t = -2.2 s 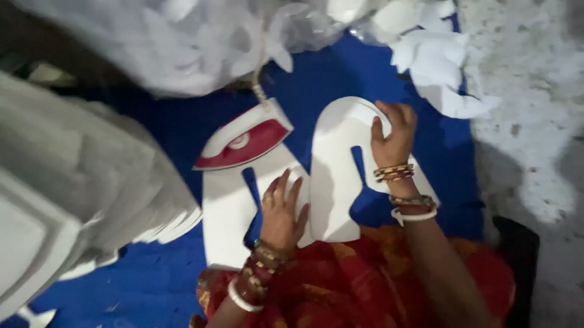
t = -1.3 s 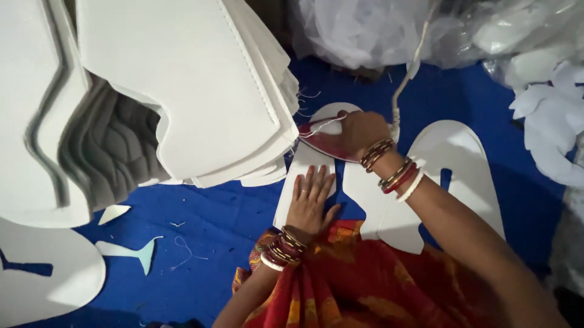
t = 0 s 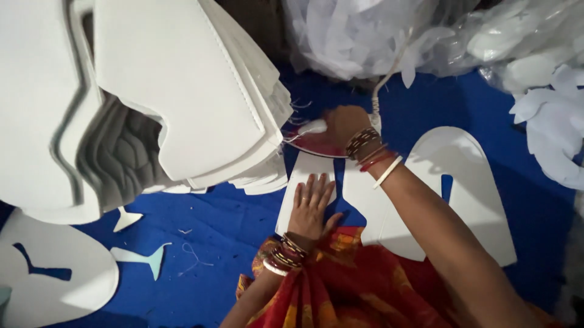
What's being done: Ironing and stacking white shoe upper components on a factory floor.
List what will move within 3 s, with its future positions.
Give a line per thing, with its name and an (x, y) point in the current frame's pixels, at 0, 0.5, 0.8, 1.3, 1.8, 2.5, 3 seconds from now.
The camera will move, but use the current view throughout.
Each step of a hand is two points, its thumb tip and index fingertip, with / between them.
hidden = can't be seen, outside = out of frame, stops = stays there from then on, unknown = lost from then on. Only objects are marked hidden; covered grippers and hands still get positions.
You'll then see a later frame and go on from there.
red and white electric iron: (327, 137) (353, 129) (329, 139) (330, 138) (335, 136) (364, 137) (487, 138)
right hand: (306, 138)/(332, 126) (332, 120)/(360, 116) (307, 145)/(325, 128) (307, 144)/(328, 127) (313, 144)/(331, 128) (342, 133)/(369, 127) (482, 115)/(486, 124)

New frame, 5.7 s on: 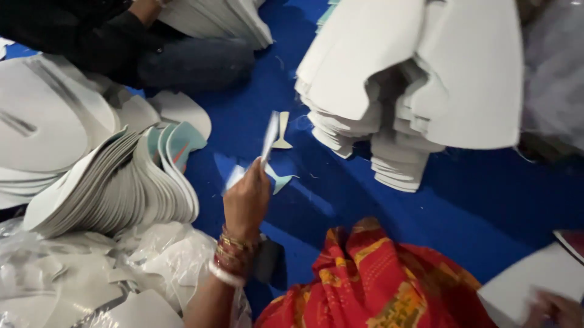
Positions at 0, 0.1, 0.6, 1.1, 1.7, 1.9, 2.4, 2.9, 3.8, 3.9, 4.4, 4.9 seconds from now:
white shoe upper: (265, 150) (294, 165) (412, 224) (570, 236) (485, 203) (477, 207) stops
thin white crescent toe lining: hidden hidden hidden hidden hidden hidden hidden outside (497, 173) (496, 172) (500, 171) (504, 176)
left hand: (263, 170)/(259, 160) (279, 181)/(274, 169) (445, 214)/(462, 188) (515, 234)/(548, 164) (440, 226)/(452, 179) (431, 224)/(443, 182) (414, 224)/(423, 186) (476, 235)/(487, 220) (476, 166)/(470, 165) (478, 165)/(471, 164) (480, 164)/(475, 159) (481, 165)/(479, 160)

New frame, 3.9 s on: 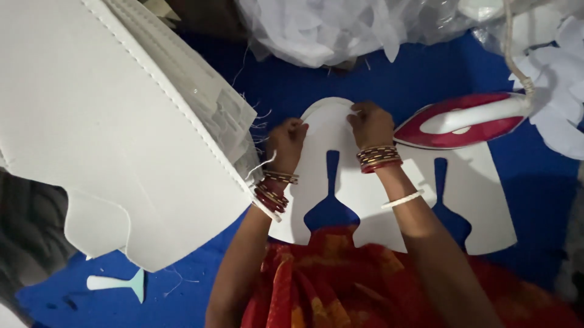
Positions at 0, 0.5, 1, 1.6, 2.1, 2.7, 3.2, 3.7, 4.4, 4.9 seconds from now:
red and white electric iron: (462, 121) (462, 121) (462, 121) (480, 110) (460, 125) (492, 133) (442, 115) (462, 128) (436, 138) (445, 140)
left hand: (308, 124)/(303, 124) (308, 125)/(301, 121) (306, 133)/(301, 127) (402, 251)/(411, 212) (403, 253)/(413, 213) (403, 252)/(412, 213) (403, 252)/(412, 212) stops
right hand: (349, 116)/(355, 107) (350, 115)/(354, 106) (404, 104)/(407, 99) (464, 88)/(499, 93) (434, 114)/(468, 116) (476, 109)/(512, 118) (422, 98)/(457, 102) (446, 108)/(482, 114) (416, 129)/(448, 122) (426, 136)/(461, 126)

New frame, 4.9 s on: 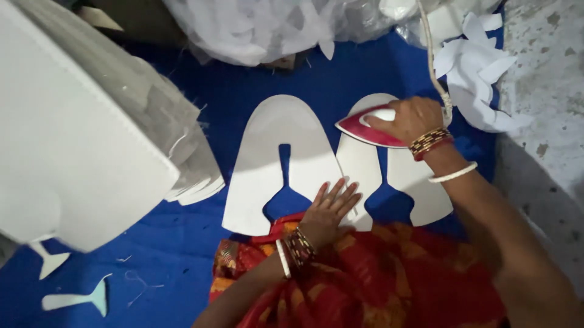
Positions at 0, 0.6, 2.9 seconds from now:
red and white electric iron: (381, 126) (301, 114) (296, 104)
left hand: (356, 231)/(360, 193) (326, 227)/(334, 216) outside
right hand: (366, 123)/(395, 112) (276, 106)/(312, 103) unknown

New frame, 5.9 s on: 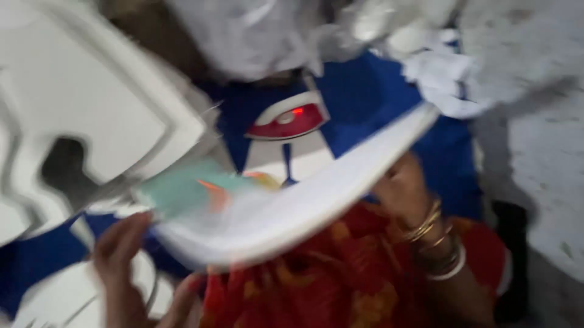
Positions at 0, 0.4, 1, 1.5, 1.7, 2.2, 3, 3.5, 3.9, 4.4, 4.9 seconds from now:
white shoe upper: (292, 205) (376, 155) stops
thin white crescent toe lining: hidden hidden hidden (433, 65) (370, 117) stops
right hand: (355, 176)/(358, 158) (405, 148)/(412, 142) (435, 66)/(439, 62) (428, 65)/(433, 58) (383, 113)/(383, 106) (372, 116)/(376, 109) (348, 132)/(352, 117) (347, 132)/(353, 116) (347, 132)/(353, 117) (333, 113)/(336, 98) (253, 113)/(280, 107)

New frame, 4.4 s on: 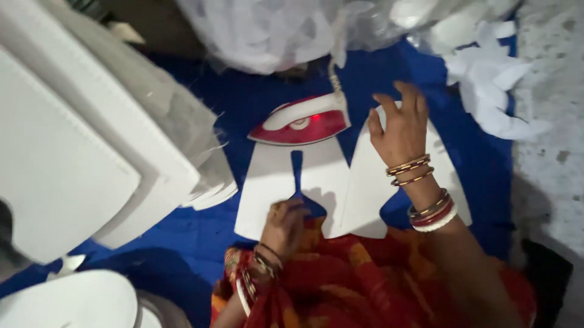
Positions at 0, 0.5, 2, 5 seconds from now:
red and white electric iron: (301, 120) (296, 113) (299, 127) (379, 126)
left hand: (300, 221)/(307, 210) (284, 212)/(280, 188) (285, 212)/(281, 187) (86, 304)/(68, 276)
right hand: (366, 117)/(372, 99) (266, 107)/(299, 100) (273, 121)/(308, 115) unknown

